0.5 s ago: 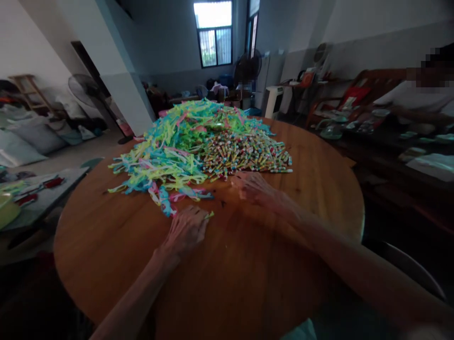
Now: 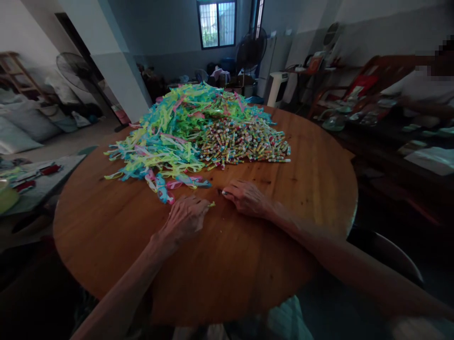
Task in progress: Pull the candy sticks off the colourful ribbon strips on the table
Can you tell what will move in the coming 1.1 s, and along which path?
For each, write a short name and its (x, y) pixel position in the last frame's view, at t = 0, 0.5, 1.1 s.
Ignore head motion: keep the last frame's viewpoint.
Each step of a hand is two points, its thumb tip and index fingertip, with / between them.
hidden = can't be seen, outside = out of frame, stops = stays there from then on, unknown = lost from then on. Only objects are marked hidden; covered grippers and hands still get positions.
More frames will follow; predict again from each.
small striped candy stick: (226, 193) (218, 200) (217, 201)
right hand: (226, 196)/(225, 197) (218, 197)/(222, 207) (217, 199)/(217, 205)

